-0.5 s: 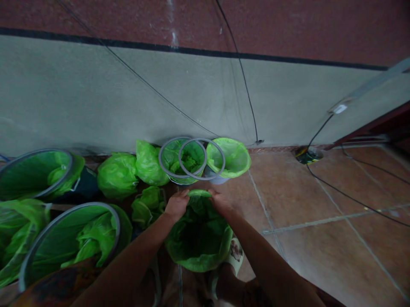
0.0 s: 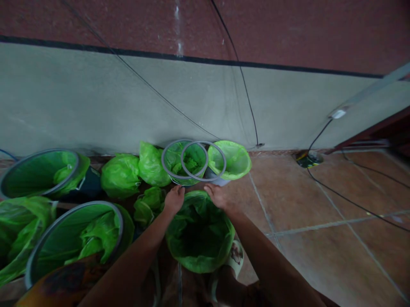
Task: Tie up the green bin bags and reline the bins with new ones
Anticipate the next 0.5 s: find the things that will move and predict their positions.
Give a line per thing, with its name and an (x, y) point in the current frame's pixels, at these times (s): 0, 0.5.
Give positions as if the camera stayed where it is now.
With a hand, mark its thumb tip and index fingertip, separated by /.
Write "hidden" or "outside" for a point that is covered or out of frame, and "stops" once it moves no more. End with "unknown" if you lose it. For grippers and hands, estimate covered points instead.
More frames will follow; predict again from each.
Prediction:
left hand: (183, 189)/(184, 189) (188, 200)/(187, 188)
right hand: (205, 189)/(203, 188) (208, 200)/(207, 200)

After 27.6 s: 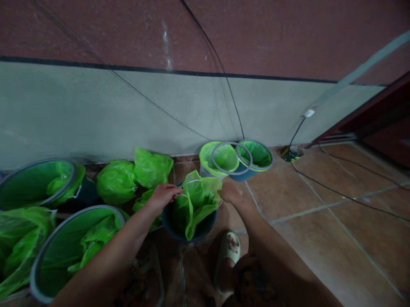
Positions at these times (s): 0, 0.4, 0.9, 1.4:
filled green drawstring bag: (196, 203) (196, 204) (181, 211) (188, 211)
left hand: (183, 190)/(182, 194) (177, 187)/(177, 191) (191, 176)/(194, 173) (199, 188)/(204, 190)
right hand: (215, 194)/(221, 192) (215, 202)/(219, 202) (195, 176)/(193, 181) (202, 169)/(204, 174)

